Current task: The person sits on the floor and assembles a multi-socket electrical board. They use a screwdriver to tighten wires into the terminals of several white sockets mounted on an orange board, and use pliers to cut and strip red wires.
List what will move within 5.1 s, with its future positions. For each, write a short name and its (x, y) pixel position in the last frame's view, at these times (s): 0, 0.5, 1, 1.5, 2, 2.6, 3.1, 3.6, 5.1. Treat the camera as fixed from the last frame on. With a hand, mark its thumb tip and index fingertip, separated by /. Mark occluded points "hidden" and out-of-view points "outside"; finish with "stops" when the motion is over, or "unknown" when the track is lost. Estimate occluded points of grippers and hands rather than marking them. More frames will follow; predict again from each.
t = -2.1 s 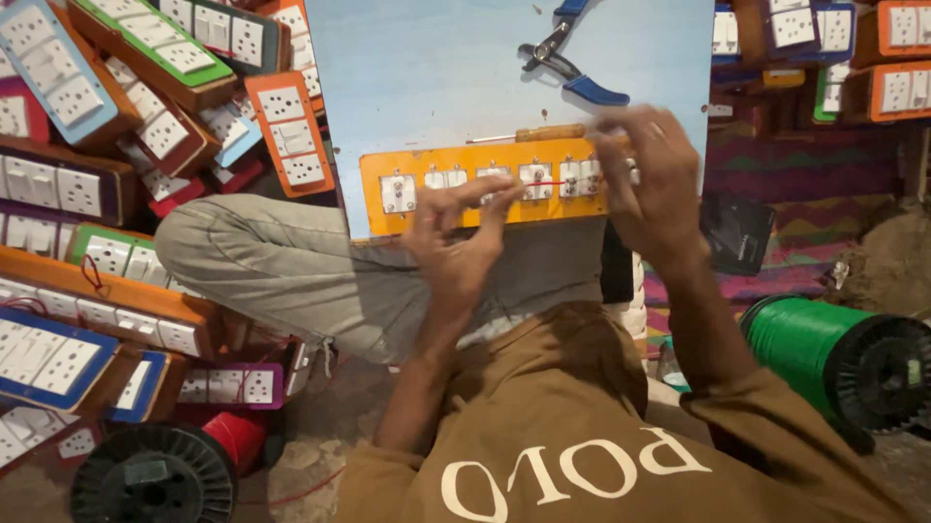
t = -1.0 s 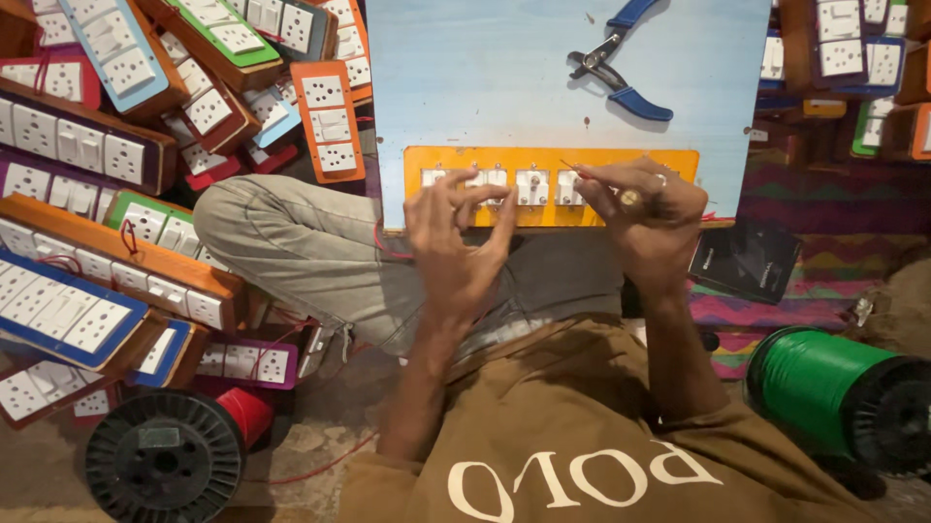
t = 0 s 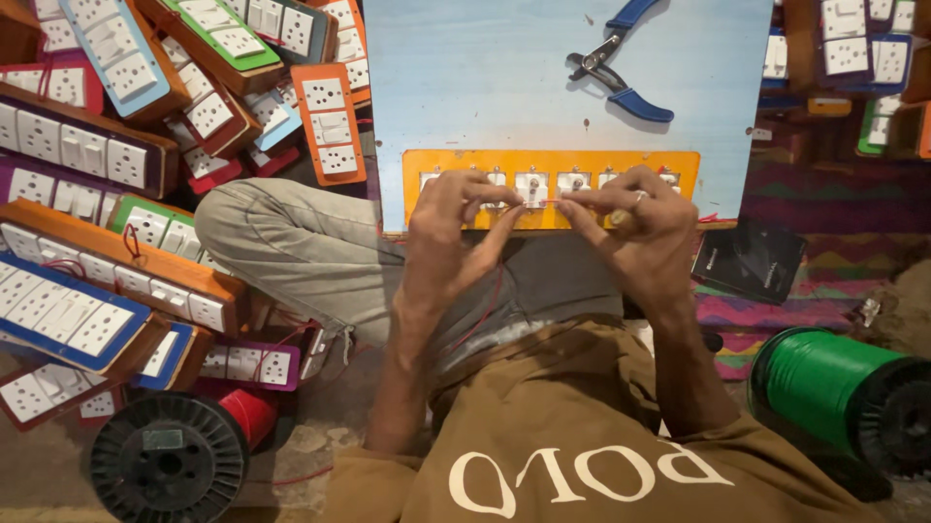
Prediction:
yellow-handled screwdriver: (620, 219) (607, 214) (601, 206) (585, 194) (583, 193) (575, 192) hidden hidden hidden
left hand: (513, 209)/(495, 195) (511, 200)/(499, 176) (508, 198)/(496, 178) (490, 202)/(483, 169) (481, 201)/(477, 173) (479, 200)/(476, 173) (478, 202)/(476, 183) (498, 198)/(477, 183) (505, 205)/(487, 185)
right hand: (567, 205)/(573, 187) (560, 205)/(567, 184) (558, 197)/(564, 178) (539, 194)/(550, 180) (542, 198)/(553, 179) (531, 188)/(546, 170) (577, 158)/(605, 113) (525, 186)/(538, 171) (518, 203)/(504, 202)

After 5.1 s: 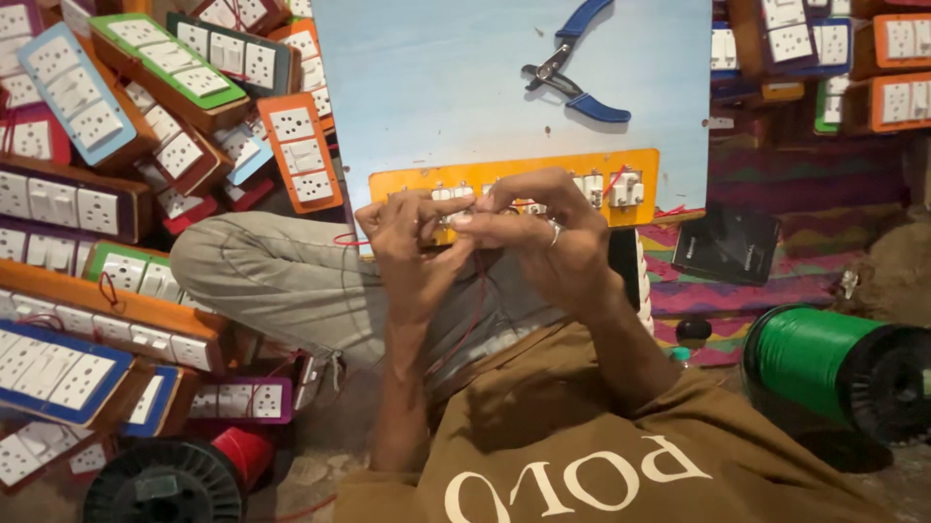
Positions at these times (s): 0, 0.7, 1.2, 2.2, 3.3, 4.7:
yellow-handled screwdriver: hidden hidden hidden (661, 214) (628, 228) (637, 220)
orange socket board: (515, 196) (509, 191) (513, 196) (492, 205) stops
long red wire: (482, 288) (478, 289) (476, 288) (408, 245) (445, 271) (463, 253)
left hand: (476, 220)/(455, 203) (476, 222)/(448, 212) (477, 220)/(449, 211) (544, 229)/(528, 229) (594, 248)/(583, 228) (588, 227)/(608, 194)
right hand: (483, 220)/(467, 223) (472, 234)/(448, 227) (484, 232)/(480, 205) (710, 188)/(737, 166) (650, 227)/(653, 229) (661, 217)/(671, 212)

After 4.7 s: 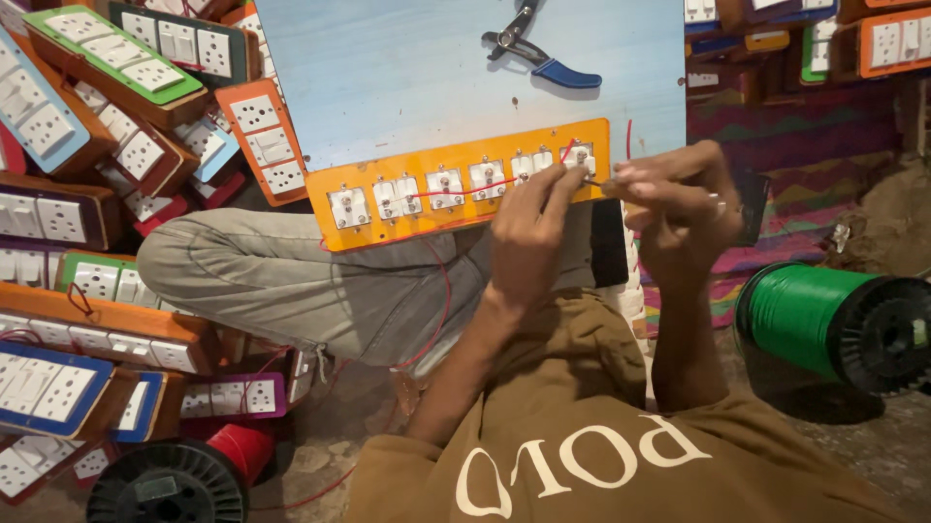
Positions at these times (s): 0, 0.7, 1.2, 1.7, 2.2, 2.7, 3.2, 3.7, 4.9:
yellow-handled screwdriver: (611, 187) (616, 184) (630, 206) (522, 51) (489, 136) stops
blue-handled pliers: (524, 48) (524, 48) (524, 48) (524, 48) (561, 24) (607, 213) (557, 242) (597, 253) (626, 194)
long red wire: (429, 237) (435, 227) (435, 226) (433, 232) (422, 233) (423, 246) (427, 204) (445, 266) (429, 233)
left hand: (559, 200)/(575, 163) (570, 187)/(593, 140) (566, 201)/(585, 144) (581, 182)/(570, 164) (582, 176)/(572, 161) (550, 224)/(557, 182) (542, 211)/(532, 201) (560, 253)/(549, 243) (590, 189)/(575, 169)
right hand: (630, 184)/(638, 179) (616, 191)/(644, 171) (611, 202)/(644, 156) (550, 39)/(573, 20) (538, 77)/outside (626, 223)/(591, 229) (545, 259)/(542, 250) (582, 258)/(586, 235) (617, 210)/(627, 184)

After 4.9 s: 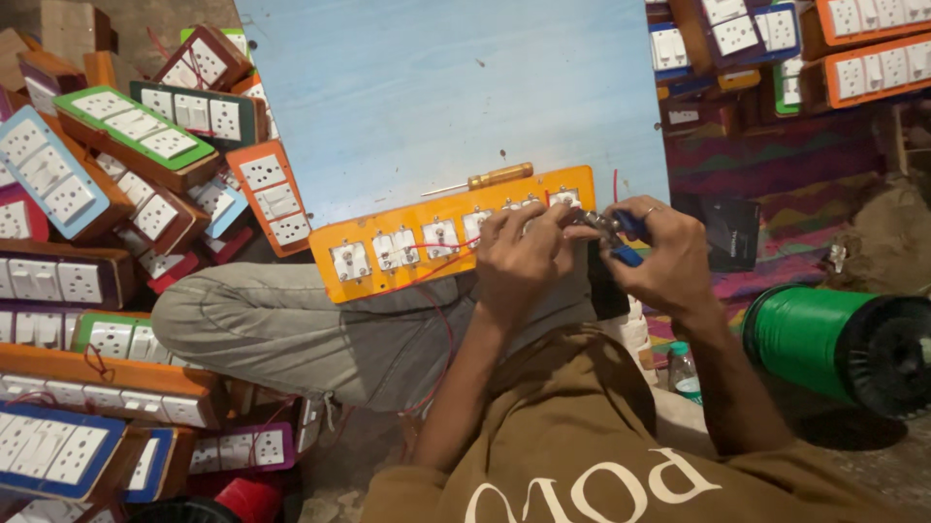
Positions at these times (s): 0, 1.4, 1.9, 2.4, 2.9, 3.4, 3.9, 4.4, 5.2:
yellow-handled screwdriver: (482, 180) (635, 209) (592, 241) (579, 253) (581, 249) (571, 259) (577, 257) (621, 210) (575, 232)
blue-handled pliers: (614, 230) (500, 94) stops
left hand: (579, 227)/(562, 210) (539, 221)/(522, 228) (525, 228)/(522, 227) (524, 229)/(522, 232) (526, 231)/(525, 226) (525, 231)/(524, 219) (522, 233)/(521, 224) (543, 239)/(518, 248) (541, 237)/(526, 231)
right hand: (608, 244)/(615, 219) (598, 208)/(596, 194) (549, 234)/(558, 227) (559, 231)/(551, 220) (564, 245)/(555, 224) (557, 231)/(558, 218) (552, 231)/(550, 219) (616, 203)/(646, 172) (585, 243)/(578, 229)

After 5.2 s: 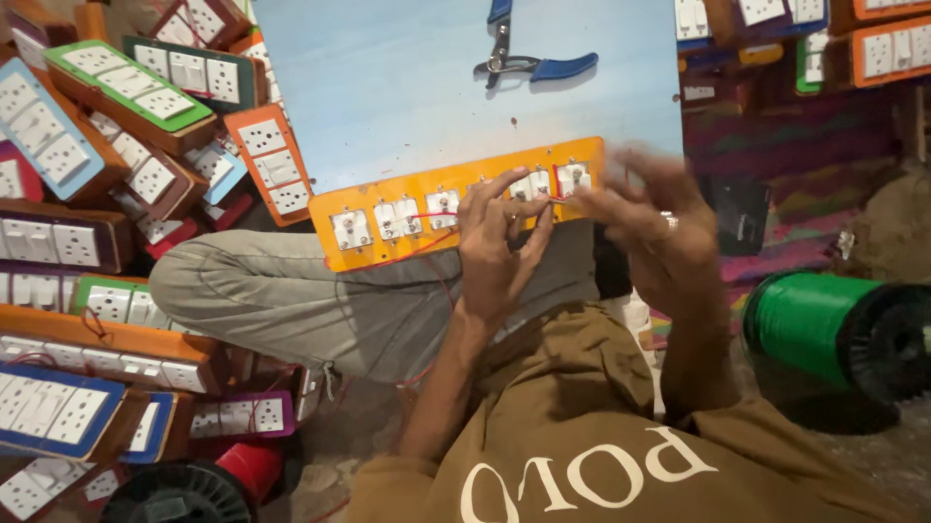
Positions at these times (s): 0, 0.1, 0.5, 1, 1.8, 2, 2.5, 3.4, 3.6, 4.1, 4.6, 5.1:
yellow-handled screwdriver: (585, 202) (579, 202) (564, 196) (647, 172) hidden hidden hidden hidden hidden hidden hidden hidden
long red wire: (428, 247) (424, 247) (424, 243) (393, 247) (451, 217) (465, 210) (497, 193) (318, 244) (311, 263) (305, 259) (299, 256) (299, 255)
left hand: (549, 208)/(534, 200) (547, 209)/(532, 200) (547, 207)/(531, 197) (520, 208)/(485, 223) (491, 205)/(480, 219) (500, 203)/(483, 235) (496, 199)/(484, 219) (508, 205)/(492, 199) (504, 207)/(486, 203) (520, 204)/(505, 198) (516, 201)/(501, 200) (516, 202)/(498, 215)
right hand: (596, 212)/(590, 196) (583, 216)/(586, 192) (589, 205)/(582, 186) (628, 181)/(629, 156) (555, 362)/(545, 345) (516, 380)/(516, 365) (475, 377)/(480, 363) (508, 278)/(513, 257) (523, 206)/(533, 188) unknown

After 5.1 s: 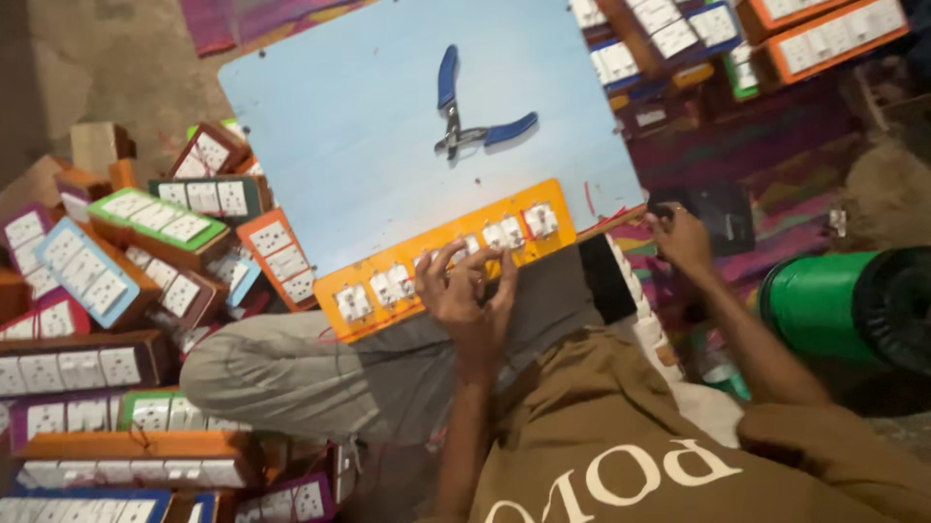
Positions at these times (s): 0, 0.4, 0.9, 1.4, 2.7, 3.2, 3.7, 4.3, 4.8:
long red wire: (329, 336) (331, 335) (333, 334) (382, 318) (387, 311) (389, 311) (387, 310) (391, 306) (415, 324)
small white switch module: hidden hidden (666, 13) (633, 90) (631, 91) outside (684, 55) (677, 123) (675, 143)
left hand: (507, 253)/(493, 268) (509, 252)/(494, 257) (508, 248)/(493, 261) (512, 248)/(497, 263) (511, 243)/(494, 269) (513, 245)/(497, 271) (510, 245)/(496, 255) (506, 239)/(491, 251) (502, 273)/(493, 278)
right hand: (650, 216)/(662, 207) (630, 179)/(654, 183) (671, 28)/outside (637, 89)/(632, 67) (635, 101)/(636, 78) outside unknown

